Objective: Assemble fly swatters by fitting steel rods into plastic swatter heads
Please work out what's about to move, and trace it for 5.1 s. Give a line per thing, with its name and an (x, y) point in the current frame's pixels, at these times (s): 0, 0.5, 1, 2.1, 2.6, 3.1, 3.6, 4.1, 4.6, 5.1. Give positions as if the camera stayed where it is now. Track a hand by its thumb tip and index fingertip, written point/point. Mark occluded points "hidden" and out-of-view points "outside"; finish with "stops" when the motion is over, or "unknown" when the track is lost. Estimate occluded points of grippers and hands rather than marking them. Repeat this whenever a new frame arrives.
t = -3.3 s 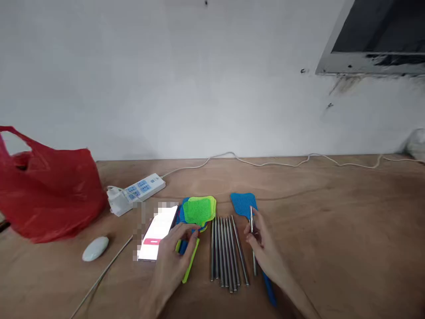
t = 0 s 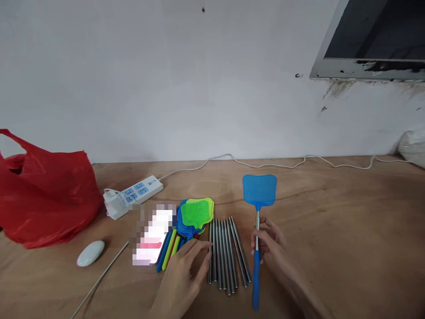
blue swatter head: (260, 191) (287, 211) (298, 226) (315, 226) (298, 227) (299, 227) (296, 226) (302, 227) (307, 230) (293, 230)
blue handle grip: (256, 279) (217, 263) (211, 264) (185, 255) (183, 260) (185, 260) (188, 259) (187, 259) (192, 261) (213, 269)
telescopic steel rod: (258, 230) (247, 239) (252, 243) (239, 237) (237, 245) (238, 244) (240, 245) (240, 244) (244, 245) (247, 250)
left hand: (212, 255)/(217, 249) (220, 266)/(224, 270) (206, 269)/(210, 272) (176, 259)/(180, 252) (177, 264)/(183, 257) (178, 263)/(183, 255) (181, 263)/(185, 255) (181, 263)/(185, 257) (184, 266)/(189, 258) (210, 274)/(212, 284)
right hand: (252, 230)/(254, 228) (259, 223)/(255, 235) (276, 217)/(271, 231) (289, 215)/(284, 226) (271, 218)/(265, 228) (273, 218)/(267, 227) (273, 217)/(270, 229) (275, 218)/(271, 229) (276, 219)/(267, 229) (264, 224)/(252, 236)

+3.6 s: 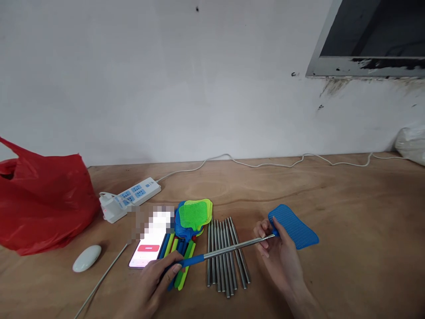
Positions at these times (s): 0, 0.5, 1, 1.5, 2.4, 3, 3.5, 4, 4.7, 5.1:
blue swatter head: (294, 227) (301, 228) (308, 232) (293, 232) (282, 209) (294, 218) (310, 205) (245, 205) (213, 231) (208, 227)
blue handle grip: (185, 263) (184, 263) (189, 264) (210, 272) (215, 266) (238, 286) (197, 257) (201, 254) (198, 264) (198, 264)
telescopic steel rod: (238, 246) (237, 246) (242, 247) (245, 252) (242, 239) (259, 259) (266, 261) (269, 273) (249, 261) (233, 262)
left hand: (178, 266)/(183, 258) (178, 267)/(183, 260) (181, 270)/(187, 261) (208, 277)/(211, 287) (213, 270)/(216, 277) (229, 289)/(230, 309) (193, 261)/(191, 264) (193, 258)/(189, 263) (203, 231)/(189, 212) (197, 227)/(169, 210)
right hand: (270, 218)/(268, 230) (273, 218)/(269, 229) (274, 219)/(266, 229) (261, 225)/(250, 237) (256, 224)/(251, 228) (268, 220)/(278, 247) (278, 217)/(289, 240) (250, 230)/(253, 247) (237, 251)/(224, 236) (228, 251)/(225, 230)

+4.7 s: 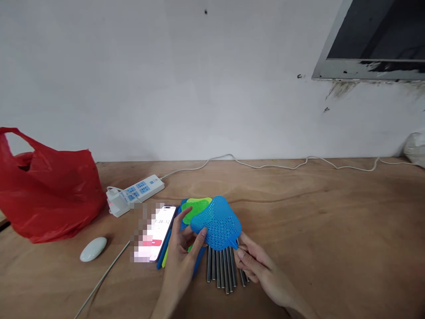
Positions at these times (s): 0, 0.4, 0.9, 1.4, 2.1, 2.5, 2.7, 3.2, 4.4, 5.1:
blue swatter head: (217, 223) (211, 220) (199, 210) (201, 212) (203, 202) stops
telescopic steel rod: (249, 259) (233, 259) (253, 245) (261, 267) (262, 269) (262, 268) (260, 267) (254, 242) (255, 275) (244, 246)
bunch of steel rods: (224, 265) (224, 265) (224, 265) (224, 265) (224, 265) (224, 265) (224, 265) (224, 265) (227, 252) (229, 251)
left hand: (205, 227)/(191, 209) (200, 223)/(173, 206) (186, 207)/(178, 199) (189, 205)/(192, 199) (197, 225)/(193, 230) (196, 249)/(194, 261) (193, 252)/(193, 263) (203, 245)/(200, 255) (220, 269)/(217, 249) (218, 290)/(219, 248)
right hand: (237, 248)/(225, 234) (229, 247)/(226, 228) (245, 234)/(238, 217) (243, 233)/(236, 218) (242, 231)/(234, 219) (244, 233)/(237, 217) (243, 230)/(237, 216) (245, 219)/(239, 200) (246, 246)/(235, 221) (237, 246)/(233, 222)

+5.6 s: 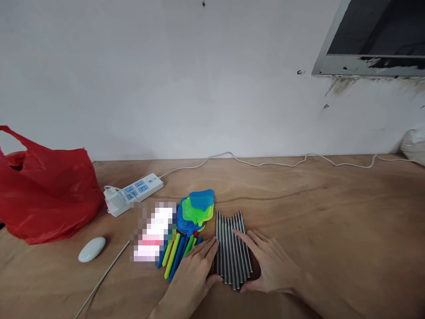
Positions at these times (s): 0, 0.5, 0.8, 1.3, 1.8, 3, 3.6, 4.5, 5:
bunch of steel rods: (233, 249) (233, 242) (234, 235) stops
telescopic steel rod: (217, 241) (218, 235) (220, 231) (219, 231) (215, 228) (244, 226) (236, 217) (242, 212) (243, 217)
green handle grip: (189, 247) (189, 247) (189, 247) (189, 247) (189, 247) (189, 248) (208, 246) (215, 229) (222, 234)
left hand: (213, 278)/(220, 243) (216, 265)/(225, 238) (219, 261)/(225, 234) (223, 259)/(227, 243) (208, 251)/(216, 243) (188, 247)/(180, 250) (209, 246)/(206, 249) (212, 233)/(211, 234) (223, 235)/(220, 238)
right hand: (242, 295)/(233, 231) (237, 284)/(234, 225) (237, 267)/(235, 218) (246, 216)/(240, 200) (248, 210)/(239, 210) (250, 206)/(247, 213) (251, 206)/(244, 211) (255, 203)/(248, 208) (244, 214)/(238, 221)

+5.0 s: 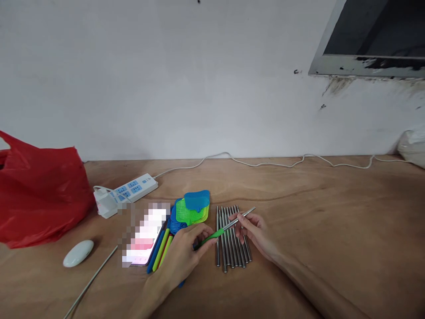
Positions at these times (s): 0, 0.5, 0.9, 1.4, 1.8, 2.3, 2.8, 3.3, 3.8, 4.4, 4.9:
telescopic steel rod: (238, 219) (253, 213) (252, 214) (254, 214) (253, 217) (252, 217) (245, 219) (242, 218) (238, 228) (238, 238) (237, 245)
green handle grip: (209, 238) (246, 252) (245, 254) (250, 253) (264, 263) (265, 262) (266, 262) (264, 261) (273, 267) (278, 276) (279, 282)
green swatter head: (189, 213) (193, 216) (191, 221) (190, 223) (189, 209) (197, 216) (200, 208) (196, 211) stops
left hand: (217, 238)/(214, 242) (198, 231)/(194, 214) (190, 238)/(194, 233) (181, 230)/(185, 226) (182, 219)/(176, 202) (192, 220)/(186, 220) (200, 213)/(189, 192) (197, 215)/(193, 202) (198, 216)/(185, 198) (192, 212)/(180, 202) (195, 214)/(186, 204)
right hand: (238, 216)/(233, 223) (252, 202)/(247, 214) (249, 204)/(244, 216) (253, 201)/(247, 214) (247, 205)/(244, 219) (248, 206)/(243, 220) (241, 211)/(234, 214) (240, 215)/(236, 205) (234, 224)/(226, 212) (231, 229)/(221, 219) (228, 237)/(218, 228)

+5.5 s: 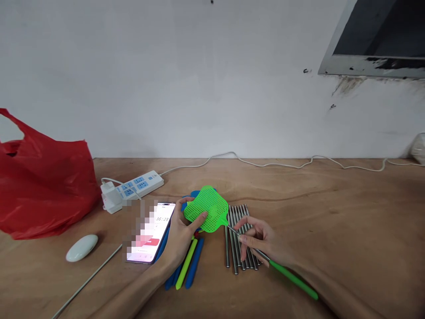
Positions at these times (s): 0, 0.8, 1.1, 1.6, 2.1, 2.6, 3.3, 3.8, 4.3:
blue swatter head: (201, 196) (201, 196) (201, 196) (201, 196) (201, 196) (207, 205) (211, 206) stops
telescopic steel rod: (249, 243) (253, 249) (253, 250) (258, 227) (267, 223) stops
green handle grip: (294, 280) (293, 283) (293, 285) (286, 268) (289, 262) (295, 271) (283, 251) stops
green swatter head: (207, 209) (213, 214) (215, 215) (235, 189) (246, 188) (245, 197) stops
left hand: (207, 211)/(195, 201) (211, 217)/(202, 203) (212, 219)/(204, 206) (208, 215)/(208, 200) (212, 224)/(212, 208) (203, 220)/(214, 216) (210, 227)/(201, 243) (203, 237)/(197, 245) (205, 245)/(197, 250)
right hand: (238, 235)/(236, 234) (238, 235)/(241, 237) (238, 235)/(241, 239) (250, 211)/(249, 214) (256, 207)/(258, 211) (253, 216)/(248, 216) (233, 257)/(225, 257) (226, 261)/(226, 259) (234, 267)/(223, 249)

